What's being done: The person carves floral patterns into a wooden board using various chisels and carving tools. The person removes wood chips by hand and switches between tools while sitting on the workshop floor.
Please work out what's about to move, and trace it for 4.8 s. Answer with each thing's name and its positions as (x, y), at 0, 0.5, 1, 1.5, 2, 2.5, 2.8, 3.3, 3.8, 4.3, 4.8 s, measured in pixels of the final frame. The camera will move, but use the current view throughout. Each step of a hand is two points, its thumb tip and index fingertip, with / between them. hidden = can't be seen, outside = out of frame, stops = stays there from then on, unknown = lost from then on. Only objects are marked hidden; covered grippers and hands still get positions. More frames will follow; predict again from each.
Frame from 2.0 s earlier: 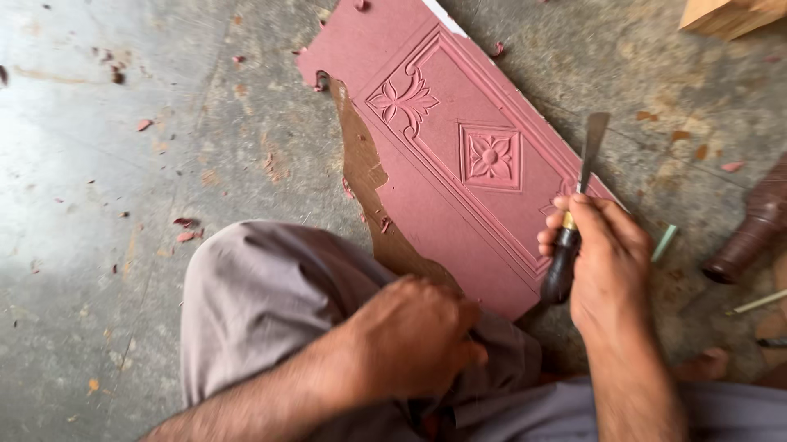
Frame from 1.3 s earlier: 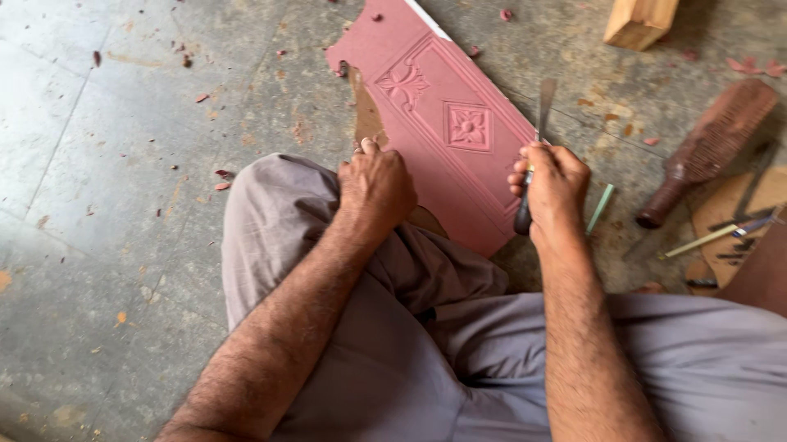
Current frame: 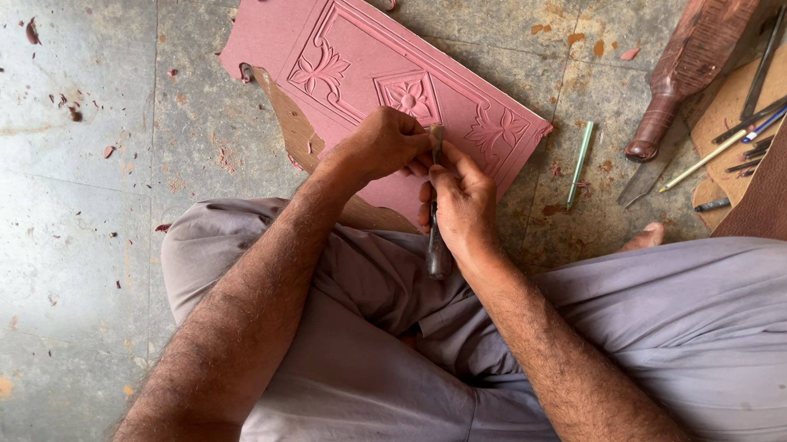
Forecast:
flat chisel with dark handle: (435, 200) (438, 197) (432, 195) (429, 193) (430, 197) (428, 199) (429, 195) (429, 197) (428, 195) (425, 182) (427, 183)
left hand: (438, 133)/(427, 155) (435, 133)/(426, 152) (435, 128)/(425, 150) (426, 131)/(425, 146) (430, 134)/(424, 152) (430, 132)/(422, 151) (425, 132)/(421, 148) (425, 133)/(421, 148) (430, 133)/(424, 153) (424, 122)/(417, 142) (426, 124)/(418, 145)
right hand: (436, 169)/(431, 143) (435, 161)/(424, 143) (431, 160)/(426, 136) (429, 160)/(422, 133) (431, 164)/(426, 141) (429, 163)/(421, 139) (428, 163)/(423, 136) (429, 164)/(425, 137) (430, 162)/(422, 141) (426, 152)/(419, 126) (428, 153)/(420, 128)

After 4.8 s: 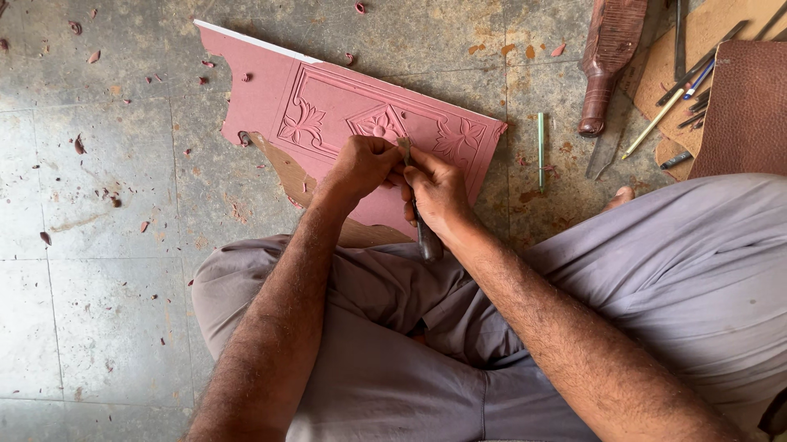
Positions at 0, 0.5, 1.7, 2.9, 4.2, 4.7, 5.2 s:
flat chisel with dark handle: (414, 196) (412, 191) (435, 166) (416, 193) stops
left hand: (405, 146)/(403, 165) (399, 141)/(399, 159) (406, 174)/(407, 139) (403, 146)/(404, 158) stops
right hand: (409, 169)/(399, 150) (406, 164)/(395, 143) (430, 139)/(430, 115) (409, 167)/(399, 148) (404, 156)/(396, 135) stops

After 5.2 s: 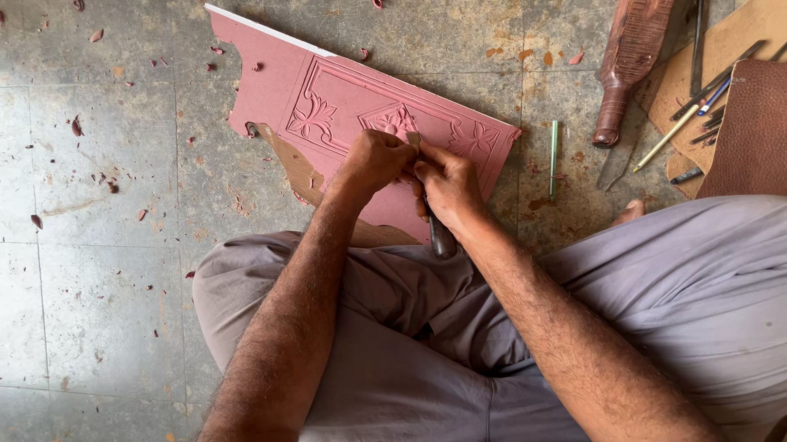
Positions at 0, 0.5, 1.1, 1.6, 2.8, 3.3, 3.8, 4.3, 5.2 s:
flat chisel with dark handle: (424, 194) (420, 185) (414, 170) (416, 171) (486, 132) (481, 151) (459, 169) (413, 216) (409, 214)
left hand: (411, 146)/(412, 159) (407, 137)/(406, 153) (403, 128)/(404, 144) (405, 125)/(406, 144) (400, 148)/(409, 136) (406, 172)/(408, 160) (389, 125)/(384, 87) (414, 160)/(405, 178) (410, 162)/(407, 175)
right hand: (420, 165)/(413, 144) (415, 155)/(406, 133) (410, 145)/(407, 122) (411, 142)/(405, 120) (476, 105)/(473, 72) (467, 121)/(468, 85) (453, 130)/(456, 103) (416, 186)/(412, 162) (411, 184)/(410, 158)

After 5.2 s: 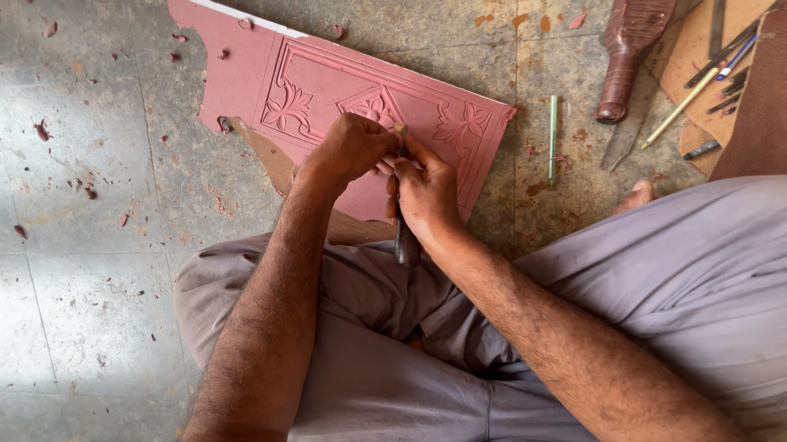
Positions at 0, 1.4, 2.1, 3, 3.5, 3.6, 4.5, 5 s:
flat chisel with dark handle: (401, 195) (401, 194) (397, 190) (390, 195) (391, 192) (388, 187) stops
left hand: (397, 137)/(396, 150) (393, 137)/(390, 150) (394, 132)/(389, 144) (394, 130)/(392, 142) (392, 130)/(388, 143) (389, 127)/(387, 139) stops
right hand: (400, 163)/(396, 133) (399, 159)/(386, 142) (396, 158)/(388, 136) (391, 154)/(388, 130) stops

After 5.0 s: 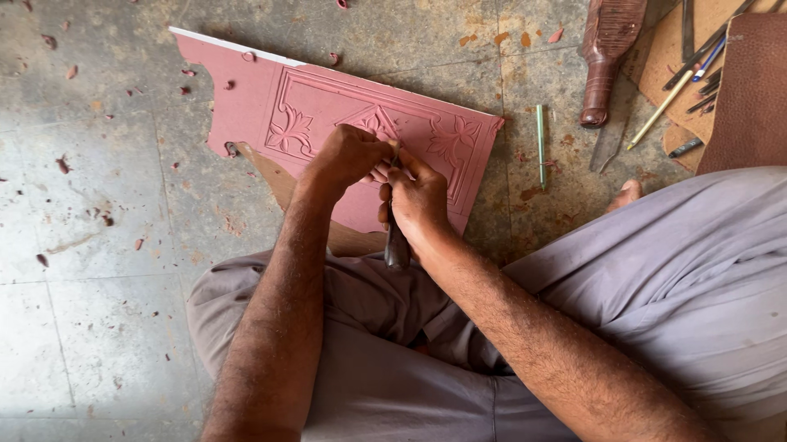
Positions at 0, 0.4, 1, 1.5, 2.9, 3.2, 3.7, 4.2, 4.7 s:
flat chisel with dark handle: (392, 204) (387, 194) (392, 196) (385, 185) (380, 164) (383, 167) (380, 162) (412, 153) (489, 97)
left hand: (389, 147)/(387, 158) (383, 139)/(383, 151) (387, 141)/(388, 152) (379, 127)/(379, 145) (371, 112)/(373, 134) (372, 113)/(375, 134) (367, 111)/(373, 131) (371, 114)/(371, 127) (381, 143)/(388, 110)
right hand: (393, 173)/(389, 147) (385, 162)/(377, 142) (391, 164)/(383, 145) (384, 153)/(376, 130) (374, 131)/(363, 112) (377, 134)/(363, 117) (374, 129)/(360, 115) (405, 115)/(398, 91) (488, 55)/(486, 20)

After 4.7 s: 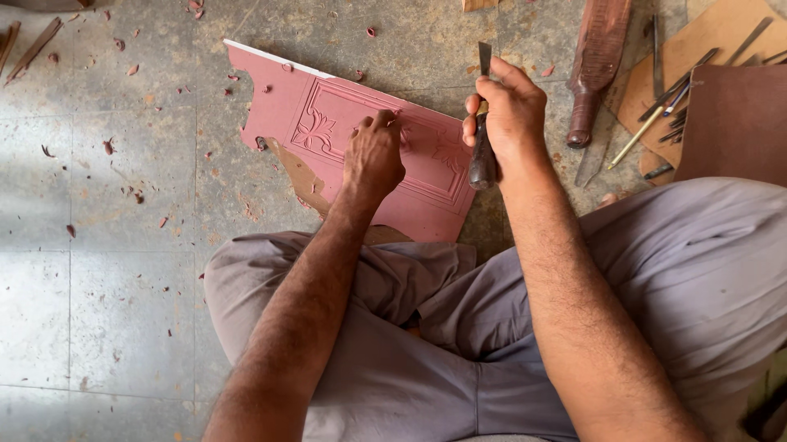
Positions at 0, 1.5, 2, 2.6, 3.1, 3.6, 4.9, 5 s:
flat chisel with dark handle: (482, 117) (470, 136) (461, 138) (416, 202) (420, 199) (418, 193) (419, 186) (419, 186)
left hand: (387, 155)/(397, 127) (425, 228)/(428, 231) (416, 229)/(405, 233) (407, 157)/(405, 170) (413, 145)/(408, 167) (409, 144)/(408, 161) (408, 142)/(408, 154) (408, 141)/(408, 153)
right hand: (482, 81)/(483, 55) (447, 112)/(458, 79) (449, 125)/(457, 95) (411, 173)/(406, 155) (413, 167)/(406, 154) (410, 163)/(403, 144) (411, 156)/(402, 140) (411, 156)/(401, 140)

